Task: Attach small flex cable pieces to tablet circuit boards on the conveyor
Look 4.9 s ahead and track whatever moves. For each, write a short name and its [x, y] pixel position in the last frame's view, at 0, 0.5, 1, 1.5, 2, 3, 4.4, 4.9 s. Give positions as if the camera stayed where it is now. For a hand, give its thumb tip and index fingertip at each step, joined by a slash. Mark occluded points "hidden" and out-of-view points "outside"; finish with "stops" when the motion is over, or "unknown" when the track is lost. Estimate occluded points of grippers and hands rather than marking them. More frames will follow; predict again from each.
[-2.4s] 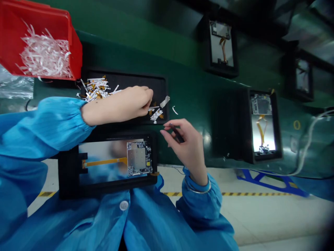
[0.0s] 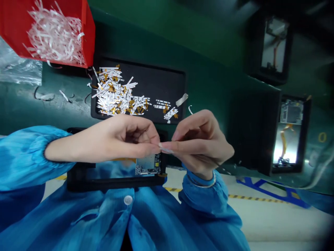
metal tweezers: hidden [189, 151] [170, 140] [179, 138] [192, 135] [181, 125] [222, 152] [179, 188]
small white and amber flex cable: [163, 147] [154, 142] [151, 138] [150, 137] [156, 136] [155, 137] stops
white backing paper strip: [159, 146] [135, 122] hidden hidden hidden hidden hidden hidden
left hand: [157, 147]/[153, 152] [131, 135]/[125, 137] unknown
right hand: [165, 143]/[162, 150] [165, 137]/[157, 139] [162, 140]/[152, 138] [161, 141]/[152, 135] [191, 121]/[184, 134] [169, 127]/[179, 124] [212, 145]/[211, 153] [169, 177]/[171, 176]

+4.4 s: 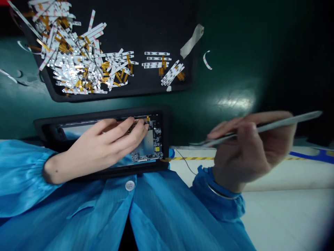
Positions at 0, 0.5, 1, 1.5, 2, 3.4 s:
metal tweezers: [258, 130] [184, 174] [180, 176] [170, 183] [166, 186] [158, 178]
left hand: [125, 136]/[145, 129] [127, 136]/[148, 129] [132, 143]/[147, 133] [157, 160]/[152, 156] [152, 150]/[146, 149] [144, 156]/[144, 153]
right hand: [240, 119]/[236, 133] [172, 161]/[174, 160] [165, 165]/[166, 168] [160, 167]/[158, 168] [160, 167]/[157, 167] [156, 164]/[152, 164]

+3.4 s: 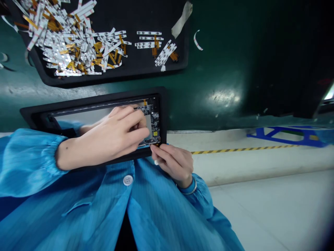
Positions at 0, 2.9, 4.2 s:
open tablet in black tray: hidden outside [150, 120]
right hand: [155, 149]/[150, 148] outside/[297, 94] [221, 87]/[202, 97]

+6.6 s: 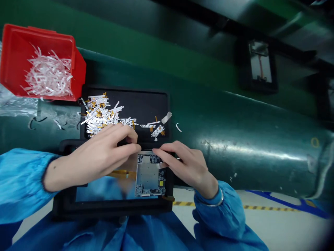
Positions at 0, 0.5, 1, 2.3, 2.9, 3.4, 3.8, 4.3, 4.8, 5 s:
metal tweezers: [164, 165] [164, 162] [180, 158] [208, 145] [194, 143] stops
small white and amber flex cable: [147, 151] [149, 149] [153, 151] [162, 154] [162, 156] [161, 156] stops
left hand: [131, 151]/[138, 150] [134, 155]/[148, 148] [138, 152]/[147, 152] [150, 158]/[162, 154] [156, 160]/[159, 154] [166, 157]/[156, 153] [156, 163]/[156, 158] [143, 172]/[161, 162] [140, 175]/[156, 162] [144, 174]/[158, 160]
right hand: [163, 153]/[156, 150] [160, 152]/[158, 153] [165, 152]/[158, 150] [209, 133]/[197, 146] [176, 151]/[188, 143] [174, 146]/[189, 142] [174, 145]/[190, 141] [174, 146]/[191, 142] [172, 149]/[189, 142] [173, 149]/[191, 142]

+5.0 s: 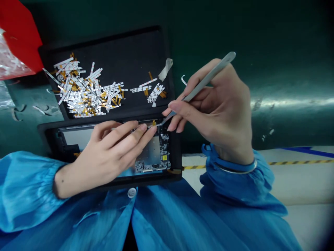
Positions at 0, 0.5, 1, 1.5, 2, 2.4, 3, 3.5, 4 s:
metal tweezers: [197, 89] [236, 140] [195, 187] [185, 204] [176, 208] [173, 205] [166, 193] [171, 187] [166, 183]
open tablet in black tray: [115, 152] [115, 152] [115, 152] [114, 147] [112, 151] [111, 157] [109, 157] [106, 157] [105, 156]
left hand: [138, 148]/[151, 130] [132, 144]/[154, 132] [137, 144]/[153, 134] [165, 165]/[161, 162] [162, 162]/[158, 163] [147, 158]/[141, 159] [143, 160]/[139, 161] [141, 159]/[136, 159] [142, 165]/[148, 164]
right hand: [164, 109]/[193, 91] [254, 105]/[234, 132] [177, 171]/[182, 174] [166, 180]/[166, 185] [165, 182]/[164, 179] [163, 177]/[161, 180] [162, 176]/[159, 178] [166, 175]/[161, 180] [162, 173]/[161, 177]

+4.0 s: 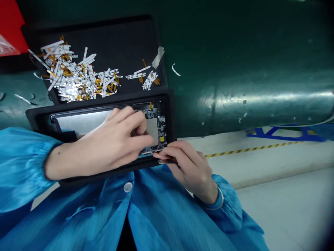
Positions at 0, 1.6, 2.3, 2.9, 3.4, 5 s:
metal tweezers: [166, 161] [240, 125] [218, 119] [194, 88] [174, 78] [167, 104]
open tablet in black tray: [106, 137] outside hidden hidden hidden hidden
small white and amber flex cable: hidden hidden hidden [142, 68] [141, 69] [144, 107]
right hand: [162, 153]/[161, 157] [236, 112]/[229, 120] [213, 107]/[199, 106] [175, 81]/[166, 80] [138, 75]/[138, 83] [161, 101]/[147, 108]

